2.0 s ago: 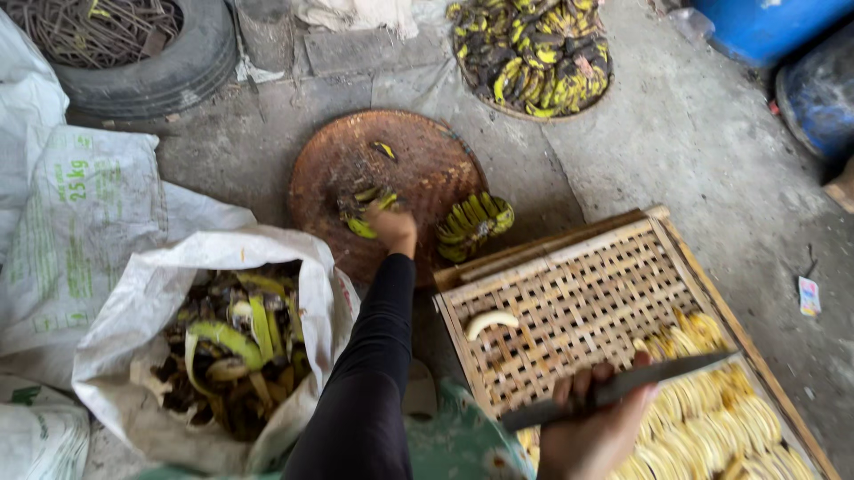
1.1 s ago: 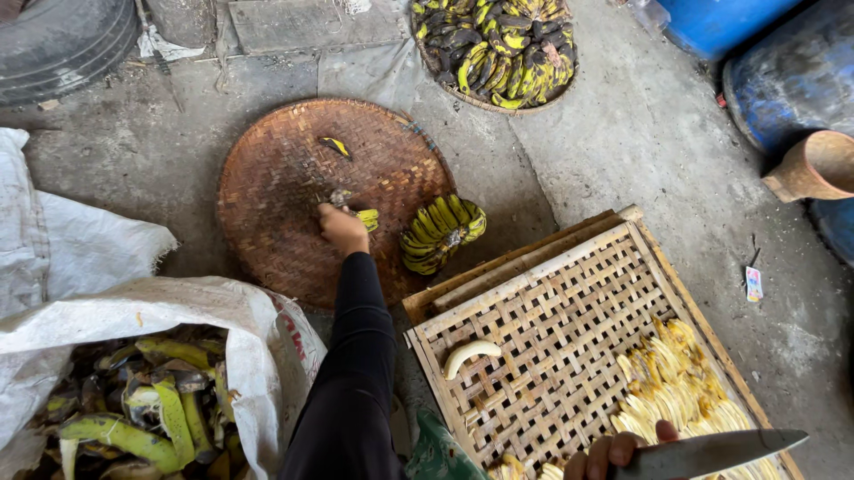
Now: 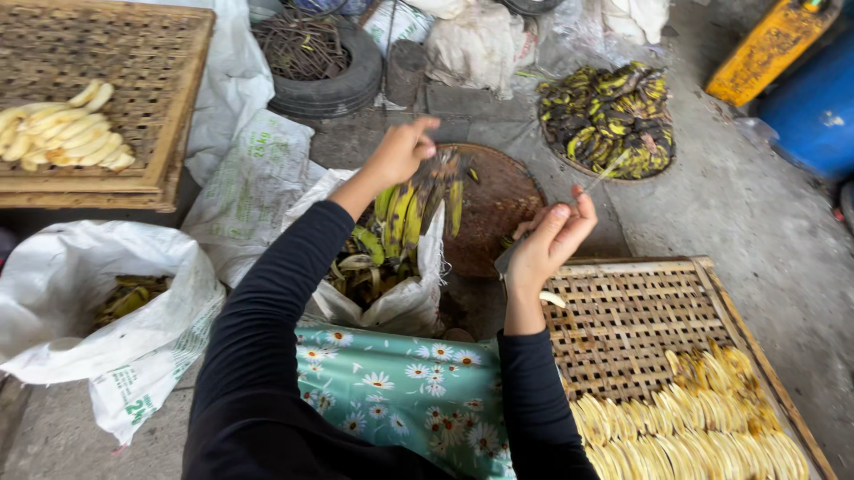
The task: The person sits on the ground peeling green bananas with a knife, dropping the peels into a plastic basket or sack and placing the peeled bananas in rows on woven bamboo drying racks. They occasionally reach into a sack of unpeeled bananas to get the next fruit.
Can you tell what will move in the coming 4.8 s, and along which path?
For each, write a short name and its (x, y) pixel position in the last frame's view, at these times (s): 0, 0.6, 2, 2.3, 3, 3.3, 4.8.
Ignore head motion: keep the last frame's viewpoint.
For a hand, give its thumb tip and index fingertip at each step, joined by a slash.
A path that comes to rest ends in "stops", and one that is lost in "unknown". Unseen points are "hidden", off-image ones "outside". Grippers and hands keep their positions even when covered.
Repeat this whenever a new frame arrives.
kitchen knife: (560, 216) (540, 211) (516, 205) (497, 202) (395, 193) (385, 181) (409, 177)
small dark-stemmed banana bunch: (416, 200) (396, 206) (327, 202) stops
single banana: hidden hidden (375, 147) (357, 130) (344, 172) (345, 173) (378, 200)
left hand: (432, 148)/(437, 121) (452, 216)/(472, 207) (386, 141)/(390, 145) (378, 135)/(361, 127) (364, 197)/(377, 180) (365, 203)/(377, 184) (356, 188)/(381, 190)
right hand: (563, 210)/(574, 193) (539, 208)/(542, 193) (513, 204)/(516, 193) (494, 201)/(494, 190) (399, 207)/(402, 177) (393, 194)/(392, 186) (413, 193)/(405, 172)

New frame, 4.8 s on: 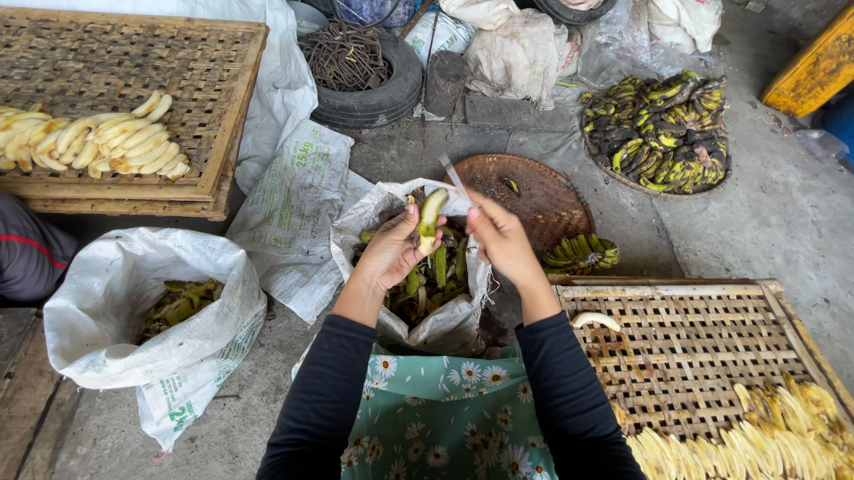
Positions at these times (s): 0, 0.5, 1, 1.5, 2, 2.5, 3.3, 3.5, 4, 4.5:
kitchen knife: (464, 197) (463, 199) (479, 211) (486, 213) (482, 215) (470, 230) (401, 251) stops
single banana: (430, 220) (441, 238) (448, 235) (445, 232) (395, 194) (386, 204) (379, 216) (378, 215) (377, 214) (389, 220)
left hand: (409, 207)/(432, 209) (429, 220)/(440, 225) (442, 222)/(444, 212) (429, 214)/(429, 210) (405, 206)/(391, 186) (356, 185)/(355, 176) (351, 195)/(365, 179) (347, 193)/(362, 180) (342, 189)/(357, 175) (362, 196)/(375, 188)
right hand: (469, 213)/(459, 191) (454, 229)/(458, 226) (452, 214)/(451, 211) (458, 208)/(459, 211) (468, 208)/(468, 205) (455, 236)/(451, 237) (415, 266)/(405, 234) (416, 265)/(405, 236) (417, 266)/(405, 237) (418, 261)/(410, 232)

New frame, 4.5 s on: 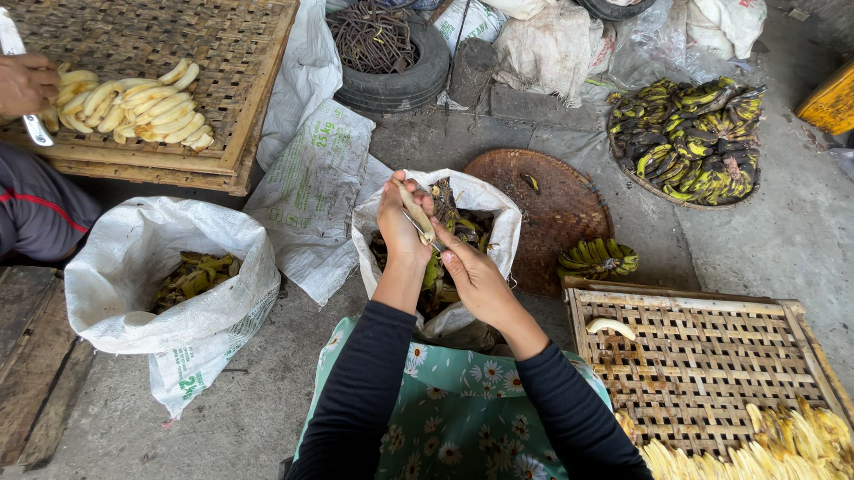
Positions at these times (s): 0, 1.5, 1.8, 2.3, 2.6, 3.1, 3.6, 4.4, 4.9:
kitchen knife: (427, 240) (778, 371) (798, 411) (752, 350) (728, 319) (704, 299) (514, 189) (506, 209) (479, 237)
single banana: (414, 209) (585, 298) (597, 318) (617, 351) stops
single banana: hidden hidden hidden hidden hidden (457, 186) (448, 155) (477, 207) (415, 170)
left hand: (388, 183)/(401, 176) (588, 310)/(583, 288) (621, 352)/(639, 340) (481, 194)/(482, 185) (419, 212)/(436, 211) (446, 204)/(440, 197) (463, 164)/(448, 139) (467, 218)/(477, 191) (423, 168)/(411, 151)
right hand: (442, 253)/(435, 224) (848, 413)/(835, 356) (841, 435)/(830, 391) (784, 352)/(779, 348) (757, 319)/(748, 317) (732, 296)/(720, 287) (517, 216)/(528, 179) (523, 196)/(497, 212) (490, 213)/(463, 231)

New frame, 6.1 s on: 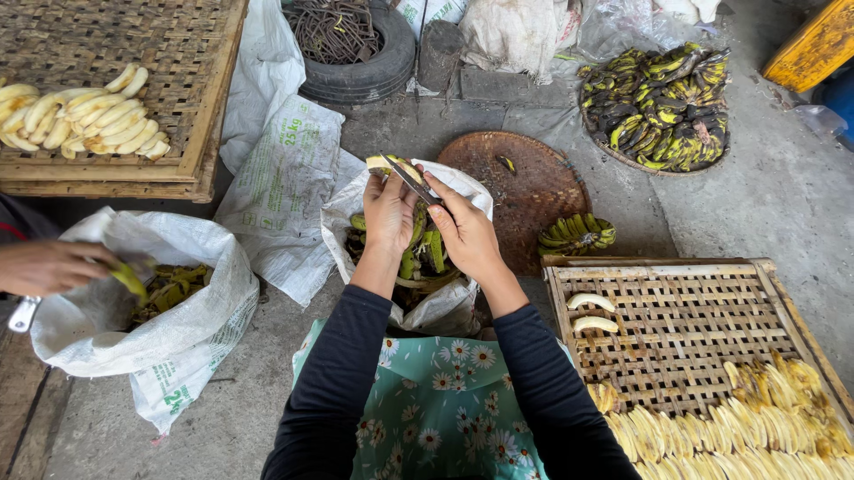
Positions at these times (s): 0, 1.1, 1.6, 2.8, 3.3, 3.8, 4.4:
kitchen knife: (422, 191) hidden (518, 266) (641, 392) (625, 368) (592, 281) (554, 273)
single banana: (396, 168) (386, 189) (324, 212) (446, 241) (462, 251) (558, 278) (540, 270)
white woven sack of peels: (407, 247) (406, 249) (397, 255) (512, 317) (511, 324) (519, 323) (519, 323)
left hand: (395, 168)/(396, 163) (383, 169)/(391, 166) (335, 233)/(306, 219) (458, 263)/(450, 262) (464, 276)/(453, 258) (559, 277)/(564, 268) (544, 270)/(546, 258)
right hand: (432, 208)/(429, 176) (452, 242)/(508, 217) (495, 259)/(498, 263) (614, 367)/(617, 380) (590, 369)/(607, 374) (566, 304)/(582, 289) (556, 291)/(563, 280)

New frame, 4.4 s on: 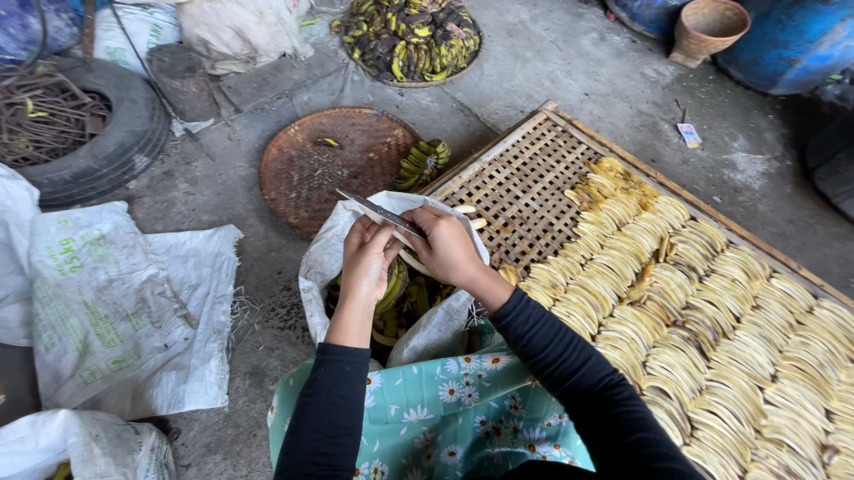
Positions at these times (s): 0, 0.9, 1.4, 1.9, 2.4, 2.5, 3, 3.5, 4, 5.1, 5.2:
kitchen knife: (394, 219) (448, 195) (385, 241) (386, 260) (388, 259) (389, 258) (381, 236) (414, 222) (442, 211) (476, 184) (441, 167)
small dark-stemmed banana bunch: (387, 284) (387, 284) hidden hidden hidden hidden hidden hidden hidden (375, 300) (378, 304)
single banana: (384, 224) (411, 237) (373, 241) (374, 241) (378, 241) (379, 241) (394, 247) (403, 245) (429, 220) hidden hidden
left hand: (389, 221)/(385, 211) (392, 224)/(414, 225) (330, 220)/(343, 208) (316, 213)/(337, 195) (320, 212)/(340, 195) (327, 210)/(345, 198) (366, 214)/(376, 210) (372, 207)/(404, 192) (366, 190)/(406, 166) (387, 292)/(372, 268) (388, 302)/(372, 273)
right hand: (404, 232)/(404, 219) (427, 222)/(422, 213) (410, 255)/(401, 219) (408, 275)/(391, 239) (410, 275)/(393, 241) (409, 275)/(392, 240) (416, 263)/(399, 231) (419, 252)/(410, 220) (426, 218)/(427, 220) (467, 196)/(476, 192) (455, 182)/(454, 177)

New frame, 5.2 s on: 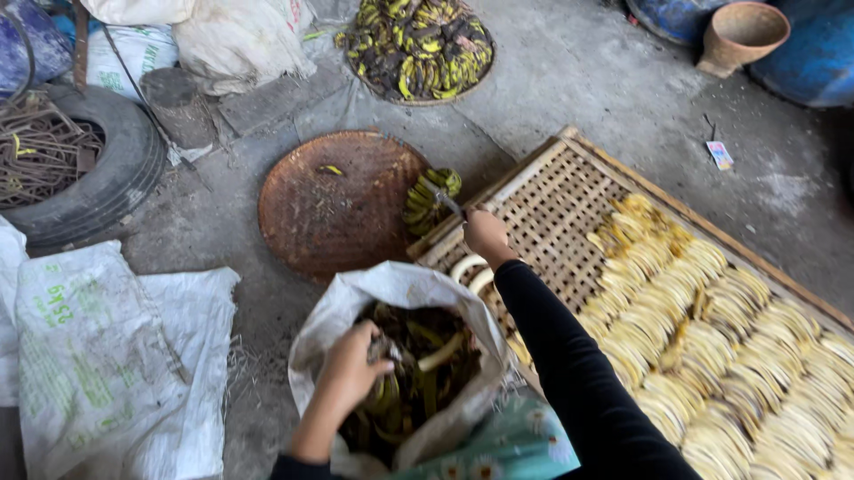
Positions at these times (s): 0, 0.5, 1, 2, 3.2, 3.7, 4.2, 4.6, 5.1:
kitchen knife: (451, 203) (434, 210) (441, 176) outside outside outside outside outside outside
small dark-stemmed banana bunch: (382, 373) hidden hidden outside hidden outside outside outside outside
large green banana bunch: (431, 199) (428, 197) (423, 184) outside outside outside stops
left hand: (393, 365)/(375, 333) (369, 400)/(359, 376) (362, 416)/(348, 394) outside unknown
right hand: (466, 220)/(465, 213) (428, 206)/(431, 207) (448, 177)/(447, 175) outside outside outside outside outside outside

